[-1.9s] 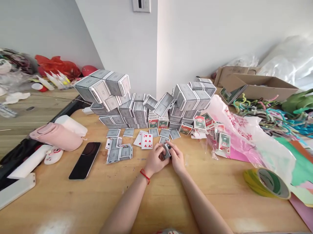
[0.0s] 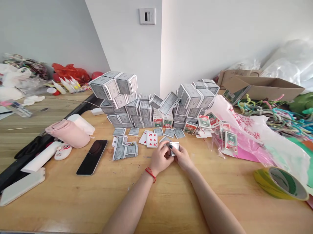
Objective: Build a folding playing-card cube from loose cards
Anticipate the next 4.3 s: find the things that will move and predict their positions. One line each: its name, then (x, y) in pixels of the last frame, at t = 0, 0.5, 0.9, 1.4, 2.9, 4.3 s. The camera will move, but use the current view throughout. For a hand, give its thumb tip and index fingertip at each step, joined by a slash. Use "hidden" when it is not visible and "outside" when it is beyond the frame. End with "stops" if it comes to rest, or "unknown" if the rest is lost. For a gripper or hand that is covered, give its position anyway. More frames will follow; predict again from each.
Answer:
left hand: (171, 157)/(170, 157) (166, 143)/(167, 144) (167, 149)/(170, 146) (173, 156)/(173, 143) (166, 152)/(168, 141) (166, 151)/(169, 141)
right hand: (172, 147)/(170, 146) (171, 149)/(173, 138) (168, 153)/(173, 139) (176, 146)/(175, 139) (173, 147)/(173, 156) (171, 150)/(170, 143)

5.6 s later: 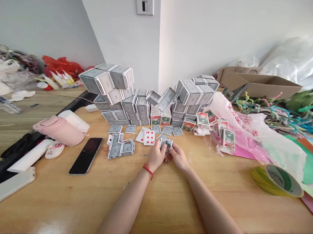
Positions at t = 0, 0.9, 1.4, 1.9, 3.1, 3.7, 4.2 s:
pair of red heart playing cards: (149, 138) (150, 137) (153, 135) (172, 141) (175, 140) (174, 141) (168, 138)
left hand: (166, 144)/(165, 147) (156, 141)/(153, 134) (156, 142)/(156, 134) (166, 145)/(164, 135) (143, 137)/(142, 133) (155, 141)/(156, 137) (159, 139)/(160, 144)
right hand: (168, 146)/(167, 150) (174, 143)/(178, 135) (173, 142)/(172, 141) (174, 142)/(172, 143) (177, 140)/(179, 140) (176, 141)/(181, 138) (176, 141)/(174, 143)

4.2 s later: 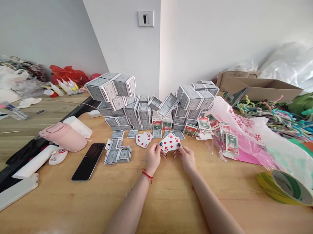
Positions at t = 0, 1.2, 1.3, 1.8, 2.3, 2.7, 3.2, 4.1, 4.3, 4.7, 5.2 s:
pair of red heart playing cards: (170, 143) (174, 144) (172, 147) (167, 149) (171, 150) stops
left hand: (162, 144)/(162, 149) (170, 151)/(173, 159) (166, 148)/(168, 146) (162, 147)/(161, 142) (165, 148)/(163, 153) (163, 147)/(164, 148) (163, 147)/(163, 150) (167, 151)/(169, 151) (169, 151)/(169, 150) (169, 151)/(168, 151) (167, 149)/(166, 152)
right hand: (178, 146)/(176, 148) (179, 145)/(178, 150) (176, 147)/(175, 150) (171, 151)/(171, 154) (175, 148)/(173, 149) (174, 148)/(173, 149) (173, 150)/(173, 149) stops

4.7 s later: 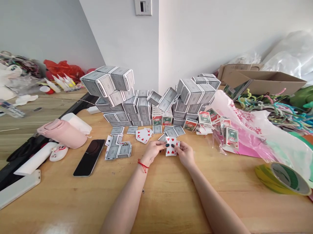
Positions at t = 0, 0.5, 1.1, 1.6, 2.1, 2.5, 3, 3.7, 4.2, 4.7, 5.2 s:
pair of red heart playing cards: (171, 146) (170, 146) (170, 147) (171, 145) (170, 143) (171, 144) (175, 145) (171, 145) (172, 146) (166, 149) (164, 150)
left hand: (169, 146)/(168, 146) (167, 144)/(166, 147) (165, 142)/(164, 151) (164, 139)/(164, 151) (167, 142)/(163, 148) (169, 146)/(165, 153) (174, 150)/(176, 151) (168, 146)/(166, 153) (170, 147)/(167, 155) (172, 145)/(172, 144) (169, 143)/(171, 144)
right hand: (174, 145)/(174, 147) (173, 146)/(173, 146) (172, 147)/(172, 147) (174, 144)/(173, 144) (175, 144)/(171, 143) (175, 145)/(175, 150) (177, 146)/(175, 145) (179, 140)/(175, 146) (176, 144)/(177, 147) (169, 148)/(171, 151) (167, 150)/(166, 156)

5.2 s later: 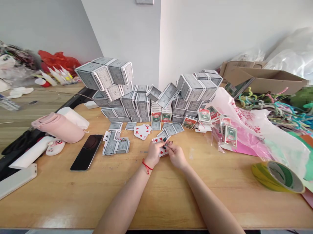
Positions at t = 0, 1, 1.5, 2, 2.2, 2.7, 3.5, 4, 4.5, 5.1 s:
pair of red heart playing cards: (162, 146) (169, 142) (168, 143) (168, 144) (169, 146) (167, 148) (166, 146) (166, 148) (166, 147) (165, 149)
left hand: (167, 139)/(169, 141) (164, 140)/(165, 132) (164, 140)/(165, 131) (165, 140)/(165, 137) (164, 140)/(165, 138) (162, 142)/(164, 141) (165, 139)/(165, 143) (165, 138)/(166, 143) (167, 142)/(167, 145) (164, 139)/(163, 146)
right hand: (165, 147)/(164, 153) (172, 141)/(173, 133) (173, 141)/(172, 134) (173, 140)/(172, 139) (173, 141)/(172, 139) (172, 142)/(170, 141) (172, 142)/(172, 141) (170, 144)/(171, 144) (169, 144)/(169, 146) (168, 145)/(168, 147)

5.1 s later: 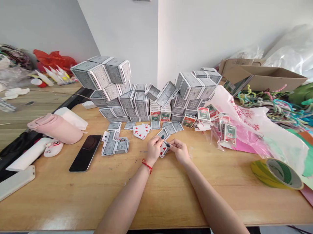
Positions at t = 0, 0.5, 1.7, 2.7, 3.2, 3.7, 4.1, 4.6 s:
pair of red heart playing cards: (164, 148) (169, 138) (165, 147) (167, 142) (166, 143) (166, 143) (166, 145) (166, 147)
left hand: (164, 138)/(162, 146) (166, 138)/(165, 139) (163, 139)/(166, 139) (163, 138)/(165, 137) (161, 138)/(162, 137) stops
right hand: (167, 144)/(168, 146) (176, 138)/(176, 139) (168, 143)/(167, 143) (173, 138)/(174, 141) (170, 140)/(170, 139) (170, 141)/(170, 139) (170, 141)/(170, 141) (170, 143)/(172, 143)

